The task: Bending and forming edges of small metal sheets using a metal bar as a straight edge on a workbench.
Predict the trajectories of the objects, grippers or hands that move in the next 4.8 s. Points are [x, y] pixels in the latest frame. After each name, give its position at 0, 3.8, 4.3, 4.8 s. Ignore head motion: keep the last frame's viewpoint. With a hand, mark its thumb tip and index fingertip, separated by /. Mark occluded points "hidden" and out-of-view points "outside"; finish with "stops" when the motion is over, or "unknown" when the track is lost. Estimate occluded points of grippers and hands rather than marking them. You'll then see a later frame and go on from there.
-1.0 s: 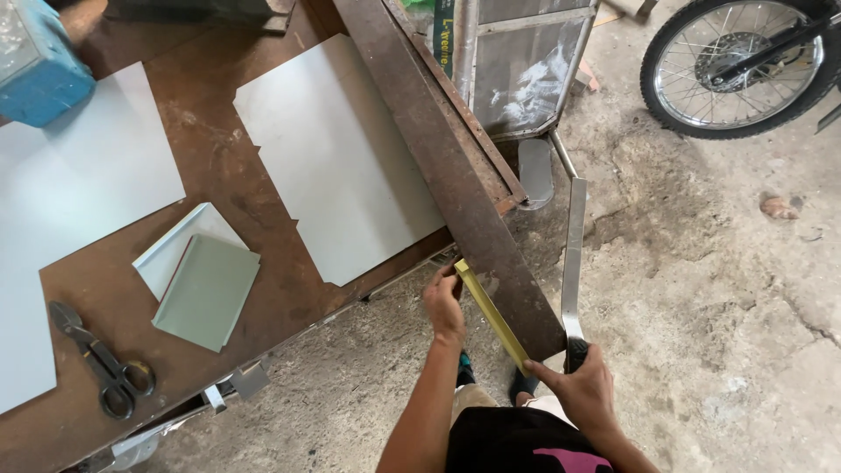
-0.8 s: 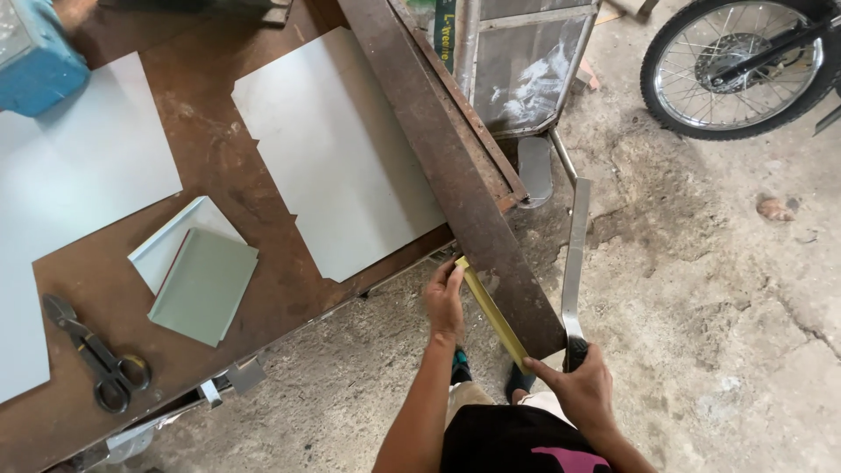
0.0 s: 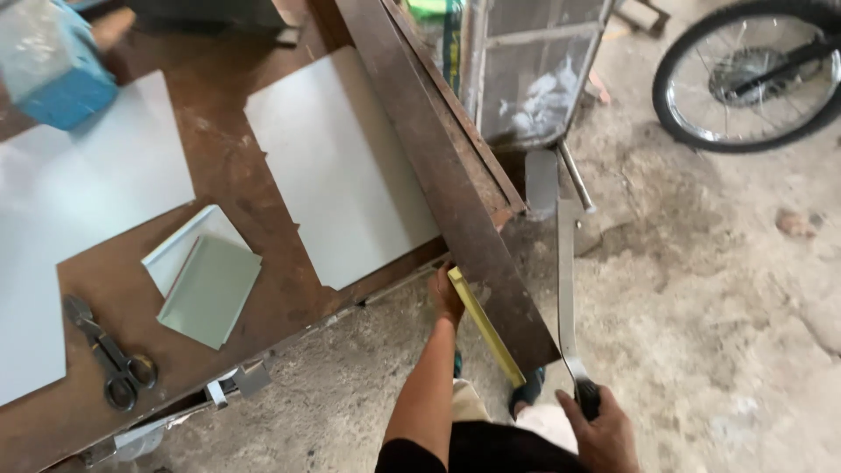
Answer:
small folded metal sheet with yellowish edge: [486, 326] [536, 364] [499, 383] [499, 384]
bent flat steel bar with black handle: [566, 305] outside [599, 469] [603, 468]
left hand: [445, 267]/[464, 270] [483, 382]/[497, 371] [472, 400]/[474, 379] [470, 405]/[474, 383]
right hand: [558, 401]/[581, 407] outside outside outside

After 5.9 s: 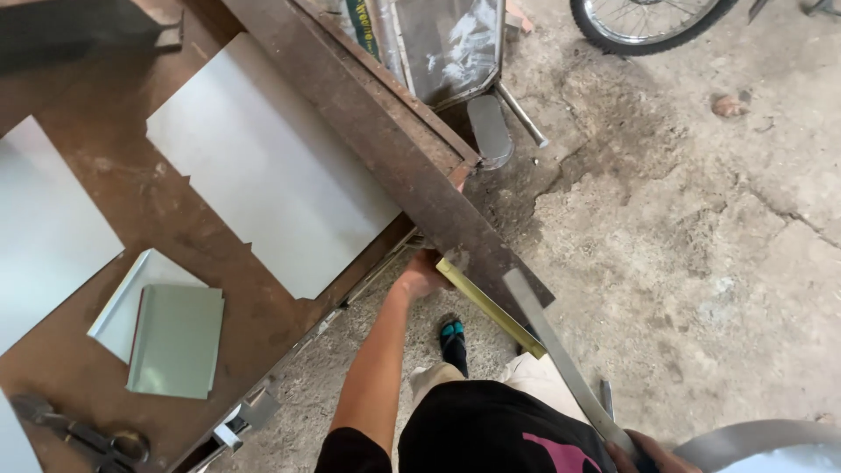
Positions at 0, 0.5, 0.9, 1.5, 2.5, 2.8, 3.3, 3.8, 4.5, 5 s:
small folded metal sheet with yellowish edge: [490, 307] [481, 318] [479, 318] hidden [470, 305] [469, 300] [471, 301] [467, 298] [461, 293] [451, 293]
bent flat steel bar with black handle: [565, 368] [518, 347] [519, 352] [510, 338] [509, 285] [500, 293] [515, 288] [477, 244] [535, 312] [469, 253]
left hand: [456, 287]/[455, 269] [439, 273]/[447, 256] [419, 251]/[437, 252] [414, 260]/[433, 258] [402, 244]/[419, 255] [403, 244]/[420, 257] [403, 240]/[421, 256] [398, 248]/[422, 253] [429, 285]/[447, 271] [428, 286]/[462, 270]
right hand: [609, 438]/[626, 425] [582, 414]/[593, 403] [580, 417]/[593, 402] [576, 391]/[586, 387] [561, 358]/[567, 366] [558, 361]/[573, 367] [560, 369]/[576, 386] [497, 323]/[531, 313] [585, 378]/[602, 388] [500, 332]/[537, 324]

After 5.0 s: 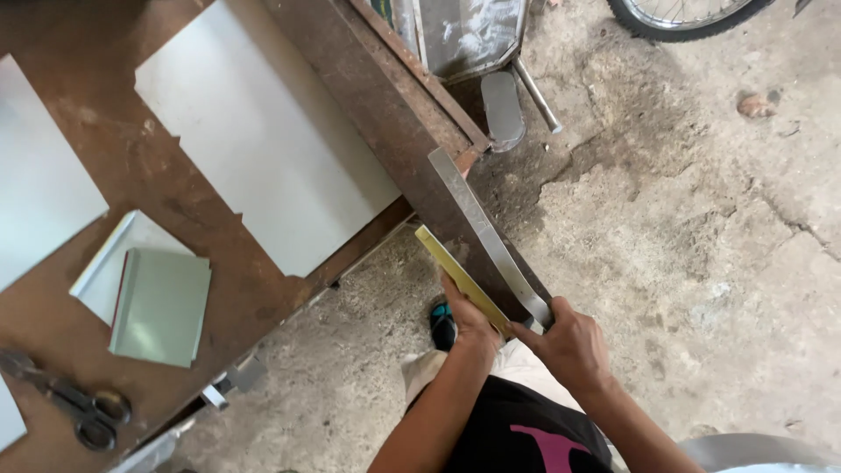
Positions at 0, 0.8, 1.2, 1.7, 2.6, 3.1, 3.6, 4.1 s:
small folded metal sheet with yellowish edge: [464, 281] [465, 276] [468, 285] [464, 277] [471, 281] [481, 297] stops
bent flat steel bar with black handle: [490, 243] [515, 287] [548, 331] [532, 350] [523, 352] [550, 305] [510, 325] [510, 311]
left hand: [441, 270]/[478, 257] [465, 276]/[501, 280] [468, 285]/[504, 297] [475, 286]/[511, 295] [424, 251]/[432, 247] [427, 231]/[450, 245] [422, 236]/[445, 246] [425, 237]/[443, 252]
right hand: [510, 330]/[549, 328] [555, 361]/[577, 375] [596, 406]/[616, 423] [587, 416]/[598, 420] [576, 419]/[599, 435] [580, 396]/[600, 413] [556, 394]/[575, 405] [552, 379]/[579, 406]

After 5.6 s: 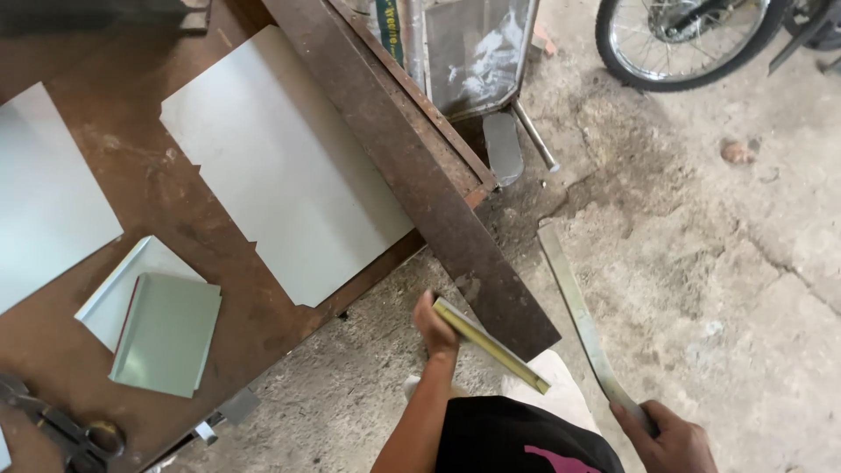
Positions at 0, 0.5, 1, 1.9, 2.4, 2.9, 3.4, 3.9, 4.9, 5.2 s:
small folded metal sheet with yellowish edge: [490, 346] [536, 357] [523, 328] [536, 317] [534, 313] [502, 333] [492, 347] [494, 346] [497, 348] [491, 344]
bent flat steel bar with black handle: [583, 328] [597, 263] [531, 280] [554, 288] [545, 271] [538, 260] [557, 295] [558, 289] [567, 294] [559, 287]
left hand: [424, 295]/[441, 302] [447, 367]/[459, 355] [450, 374]/[455, 347] [473, 361]/[468, 349] [470, 362]/[479, 344] [438, 380]/[446, 366] [475, 384]/[470, 363] [481, 385]/[471, 347] [485, 375]/[468, 332] [482, 372]/[468, 330]
right hand: [621, 409]/[640, 428] [657, 328]/[667, 320] [622, 291]/[618, 273] [627, 254]/[631, 235] [625, 247]/[635, 232] [617, 240]/[637, 226] [630, 262]/[634, 241] [640, 262]/[651, 247] [635, 253]/[639, 236] [629, 254]/[644, 236]

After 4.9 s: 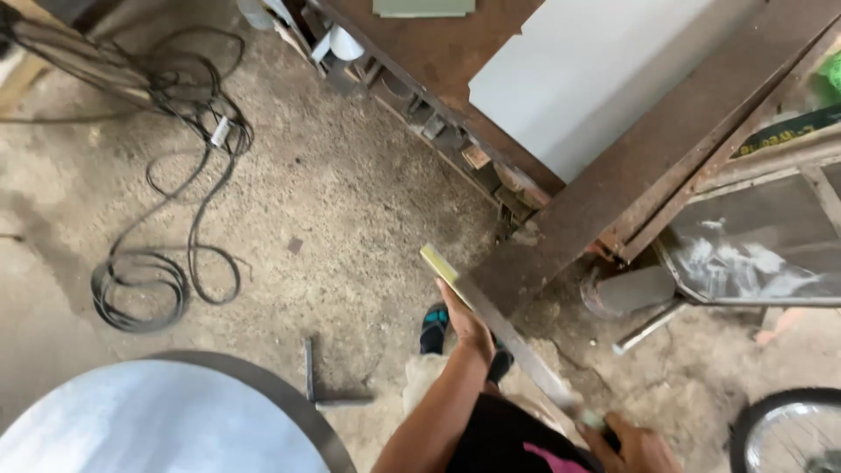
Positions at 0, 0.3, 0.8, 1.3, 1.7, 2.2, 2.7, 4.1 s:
small folded metal sheet with yellowish edge: [460, 290] [463, 285] [453, 265] [451, 264] [456, 266] [471, 265] [502, 257] [493, 259]
bent flat steel bar with black handle: [526, 355] [532, 346] [562, 339] [554, 338] [548, 330] [543, 344] [563, 331] [432, 343]
left hand: [437, 278]/[467, 264] [440, 275]/[468, 264] [436, 269]/[466, 265] [437, 274]/[471, 268] [440, 274]/[476, 267] [449, 243]/[450, 232] [512, 230]/[519, 217] [549, 196]/[557, 216]
right hand: [592, 417]/[609, 423] [588, 410]/[611, 427] [602, 417]/[619, 439] [595, 414]/[617, 423] [589, 404]/[610, 419] [585, 422]/[602, 428] [565, 405]/[574, 418] [379, 383]/[374, 406]

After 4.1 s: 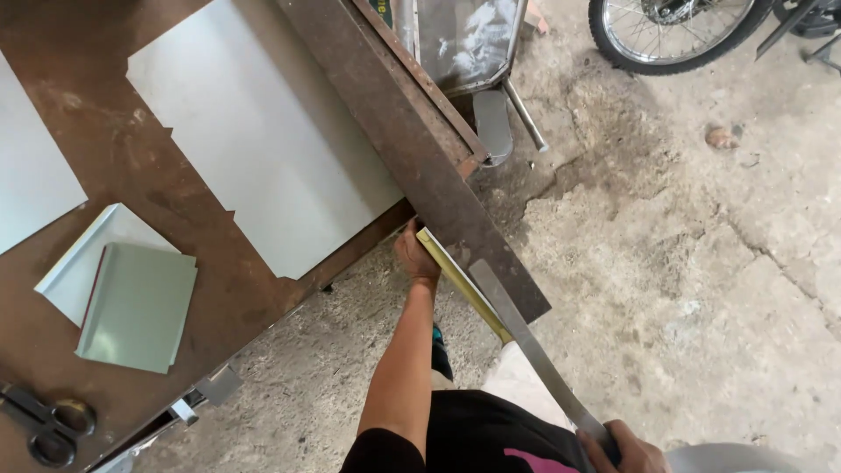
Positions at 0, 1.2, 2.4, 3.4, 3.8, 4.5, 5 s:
small folded metal sheet with yellowish edge: [464, 285] [464, 283] [460, 281] [470, 305] [466, 304] [469, 318] [472, 315]
bent flat steel bar with black handle: [540, 361] [546, 367] hidden [536, 328] [530, 337] [518, 322] [507, 324]
left hand: [409, 220]/[428, 214] [409, 220]/[429, 213] [414, 243]/[418, 251] [418, 241]/[433, 245] [411, 244]/[429, 245] [414, 257]/[432, 261] [418, 256]/[435, 261]
right hand: [582, 429]/[603, 437] [589, 430]/[616, 449] unknown

